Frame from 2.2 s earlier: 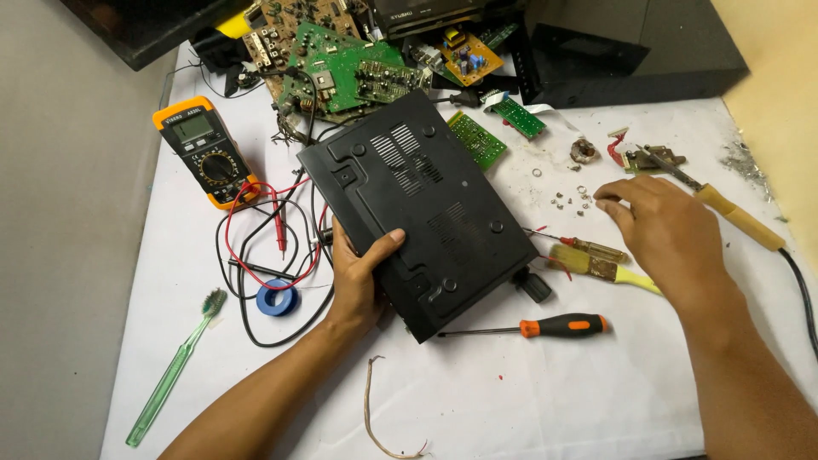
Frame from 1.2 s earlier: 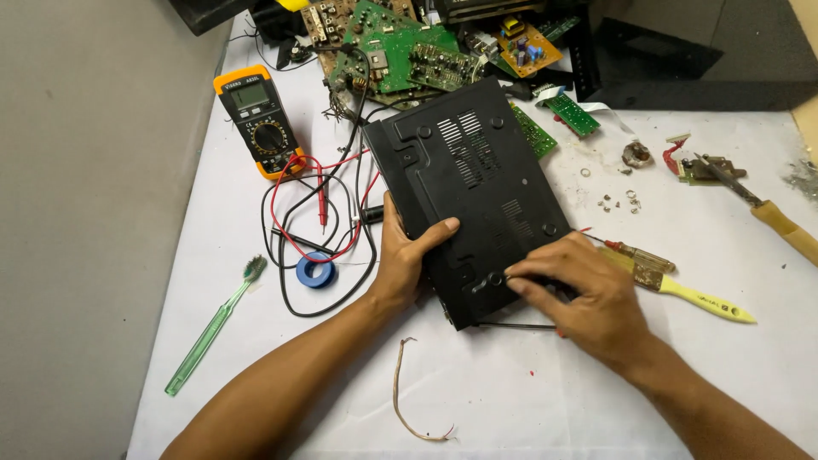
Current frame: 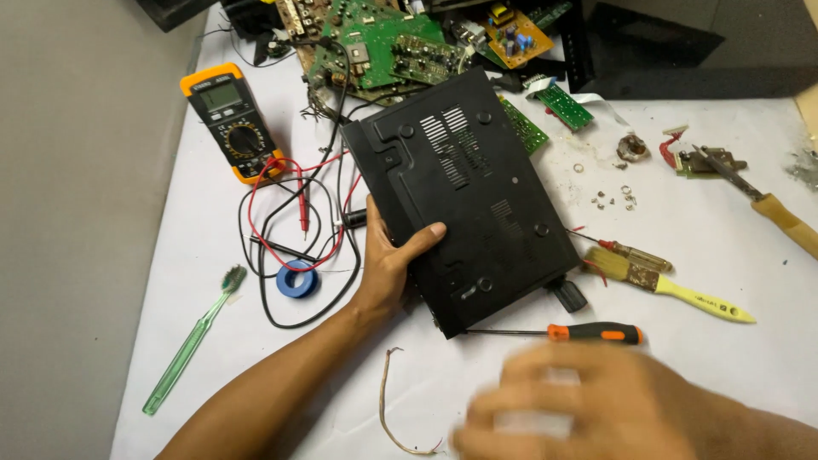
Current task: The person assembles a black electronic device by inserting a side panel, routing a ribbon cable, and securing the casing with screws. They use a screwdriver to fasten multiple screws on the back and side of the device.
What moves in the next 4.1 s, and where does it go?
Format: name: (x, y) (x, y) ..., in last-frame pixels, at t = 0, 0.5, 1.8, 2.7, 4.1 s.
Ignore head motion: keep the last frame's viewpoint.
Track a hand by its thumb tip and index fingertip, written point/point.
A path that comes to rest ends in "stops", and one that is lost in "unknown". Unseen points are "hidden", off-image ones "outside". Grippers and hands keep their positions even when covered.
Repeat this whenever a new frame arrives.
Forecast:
black device casing: (460, 202) (430, 200) (451, 194) stops
left hand: (444, 224)/(406, 190) (417, 224)/(377, 189) (436, 219)/(404, 183) stops

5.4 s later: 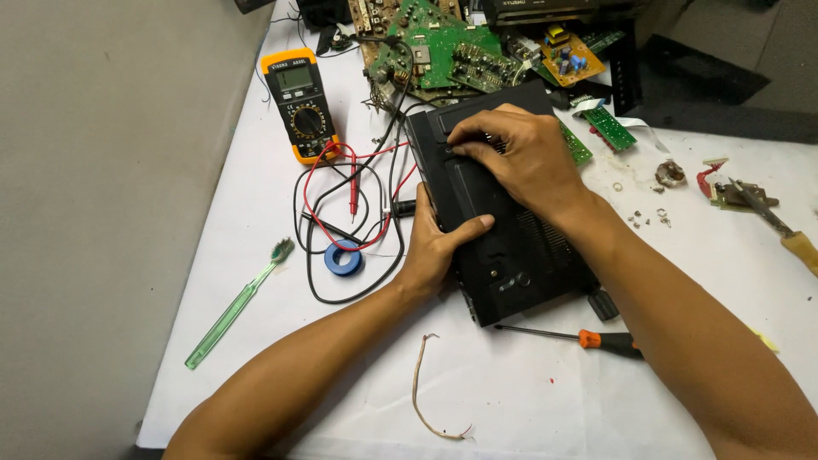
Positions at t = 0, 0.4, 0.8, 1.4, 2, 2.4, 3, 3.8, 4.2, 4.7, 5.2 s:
black device casing: (501, 204) (502, 205) (503, 206) (503, 207) (504, 204) (470, 156) (453, 145) (466, 148) (464, 149) (477, 152) (484, 143)
stubby black screwdriver: (601, 304) (601, 304) (601, 304) (601, 304) (601, 304) (597, 294) (573, 270) (549, 281) (553, 279) (552, 281) (550, 287)
small metal screw: (493, 272) (495, 274) (495, 274) (496, 275) (491, 273) (476, 248) (483, 250) (500, 259) (501, 258) hidden hidden
small metal screw: (450, 147) (449, 152) (448, 152) (451, 150) (451, 146) (415, 121) (417, 147) (444, 158) (445, 157) (463, 164) hidden
left hand: (492, 215)/(455, 185) (492, 216)/(457, 182) (492, 216)/(457, 182) (493, 217)/(458, 181) (486, 215)/(455, 173) (466, 193)/(422, 147) (471, 206)/(409, 163) (495, 215)/(447, 187) (490, 214)/(444, 185) (497, 220)/(444, 191) (498, 236)/(449, 205)
right hand: (456, 144)/(452, 139) (458, 147)/(452, 144) (452, 144)/(451, 143) (454, 147)/(455, 139) (486, 136)/(505, 134) (590, 276)/(610, 267) (563, 277)/(561, 260) (531, 284)/(537, 267) (535, 282)/(529, 267) (528, 276)/(539, 279) (529, 282)/(519, 283)

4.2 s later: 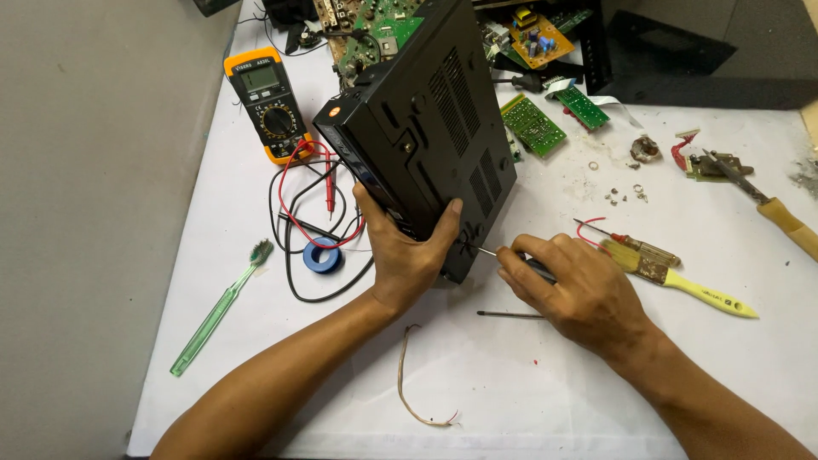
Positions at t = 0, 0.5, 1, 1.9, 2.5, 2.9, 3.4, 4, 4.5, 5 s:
black device casing: (426, 138) (439, 140) (447, 131) (466, 134) (470, 137) (464, 126) (467, 126) (455, 131) stops
stubby black screwdriver: (524, 262) (526, 264) (525, 270) (507, 259) (498, 262) (497, 259) (513, 269) (498, 258) (514, 273) (506, 262)
small metal screw: (408, 147) (426, 154) hidden hidden hidden hidden hidden hidden hidden hidden
left hand: (458, 201)/(408, 176) (466, 207)/(409, 182) (470, 224)/(418, 196) (465, 238)/(433, 205) (457, 240)/(444, 209) (454, 235)/(440, 205) (456, 236)/(443, 207) (446, 235)/(431, 198) (453, 237)/(440, 206) (450, 234)/(437, 205)
right hand: (507, 266)/(500, 252) (502, 262)/(515, 263) (505, 267)/(495, 269) (508, 261)/(504, 257) (496, 256)/(506, 270) (502, 262)/(508, 262) (492, 266)/(505, 266) (490, 256)/(497, 281) (486, 251)/(491, 264) (488, 253)/(490, 272)

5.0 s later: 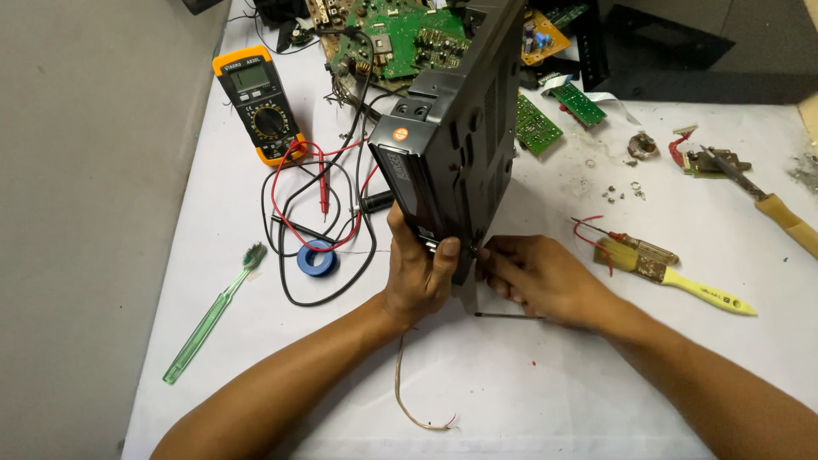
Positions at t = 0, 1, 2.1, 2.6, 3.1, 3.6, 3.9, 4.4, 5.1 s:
black device casing: (455, 130) (467, 128) (473, 133) (474, 134) (471, 135) (480, 134) stops
stubby black screwdriver: (504, 262) (491, 259) (504, 268) (510, 268) (497, 266) (490, 262) (508, 280) (503, 273) (507, 283)
left hand: (446, 235)/(432, 205) (451, 244)/(436, 217) (452, 250)/(438, 223) (458, 255)/(436, 219) (455, 254)/(436, 217) (458, 256)/(438, 219) stops
right hand: (485, 253)/(487, 272) (499, 265)/(496, 258) (486, 258)/(493, 274) (498, 258)/(495, 269) (503, 266)/(505, 267) (504, 264)/(497, 261) (489, 256)/(485, 279) (488, 258)/(501, 279) (490, 258)/(496, 276)

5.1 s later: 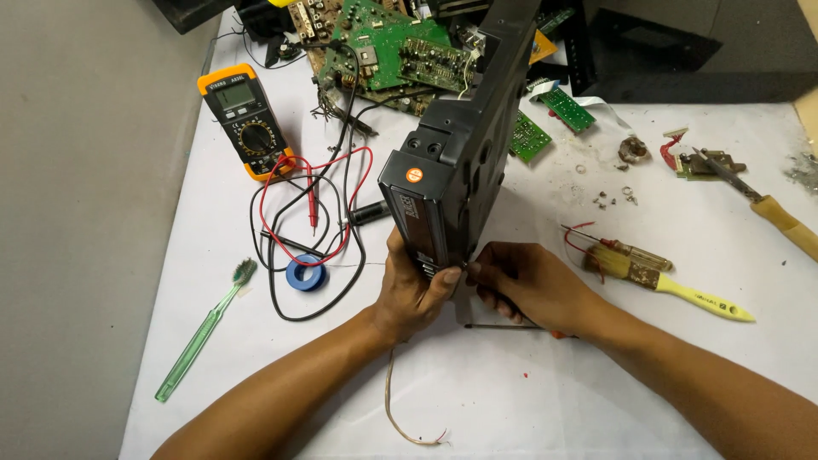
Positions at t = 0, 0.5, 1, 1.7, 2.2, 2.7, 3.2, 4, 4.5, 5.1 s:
black device casing: (463, 141) (473, 145) (473, 141) (473, 141) (490, 146) (493, 145) (481, 134) (359, 95) (438, 110) (443, 139)
stubby black screwdriver: (496, 294) (500, 293) (480, 274) (481, 277) (482, 273) (499, 274) (494, 271) (535, 261) (541, 222) (579, 196)
small metal screw: hidden hidden hidden hidden hidden hidden hidden (435, 237) (508, 191) (526, 180)
small metal screw: hidden hidden hidden hidden hidden hidden hidden (308, 46) (377, 128) (394, 222)
left hand: (448, 269)/(428, 233) (454, 272)/(432, 237) (451, 270)/(429, 238) (455, 270)/(436, 234) (463, 272)/(440, 233) (466, 270)/(444, 228) (487, 230)/(411, 145) (352, 85)/outside (397, 139)/(305, 109) (364, 203)/(378, 188)
right hand: (478, 269)/(485, 287) (474, 260)/(485, 295) (492, 277)/(493, 280) (488, 270)/(486, 281) (493, 280)/(490, 278) (479, 274)/(488, 280) (477, 279)/(472, 260) (511, 251)/(491, 228) (511, 207)/(501, 208) (540, 180)/(542, 143)

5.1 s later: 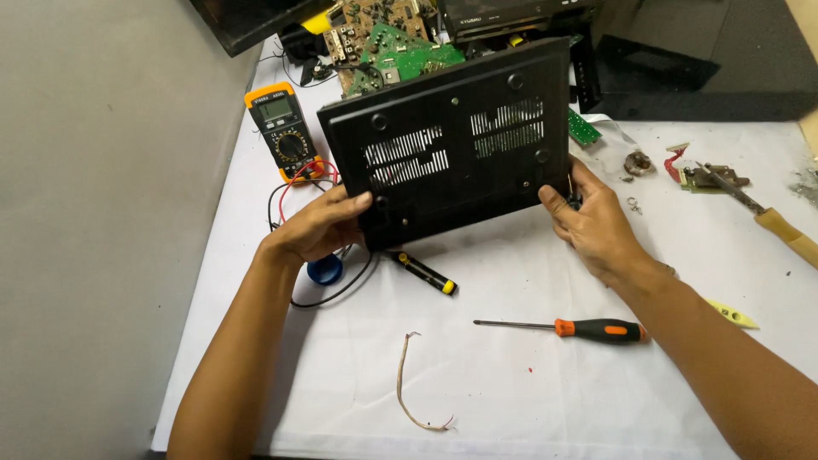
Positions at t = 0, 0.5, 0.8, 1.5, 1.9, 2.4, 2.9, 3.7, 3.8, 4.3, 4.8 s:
black device casing: (450, 147) (449, 178) (430, 166) (433, 136) (413, 135) (428, 141) (435, 143) (438, 156) (433, 152) (440, 154) (450, 160)
stubby black screwdriver: (574, 199) (588, 182) (594, 188) (531, 222) (515, 234) (515, 226) (518, 232) (520, 240) (514, 241) (509, 235) (495, 237)
small metal screw: (405, 221) (445, 271) (465, 246) (469, 212) (458, 212) (466, 215) (468, 222) hidden hidden hidden hidden
left hand: (378, 202)/(392, 191) (430, 292)/(448, 272) (468, 278)/(468, 273) (476, 229)/(461, 248) (460, 226)/(458, 226) (475, 234)/(460, 250) (462, 237)/(452, 235) (443, 237)/(471, 235) (461, 246)/(473, 236) (464, 247)/(471, 238) (469, 247)/(472, 239)
right hand: (538, 184)/(541, 152) (561, 166)/(558, 134) (572, 174)/(590, 139) (509, 215)/(508, 207) (499, 228)/(494, 223) (501, 221)/(498, 217) (500, 225)/(498, 221) (495, 238)/(502, 224) (498, 241)/(505, 226) (506, 235)/(516, 237) (504, 237)/(510, 237)

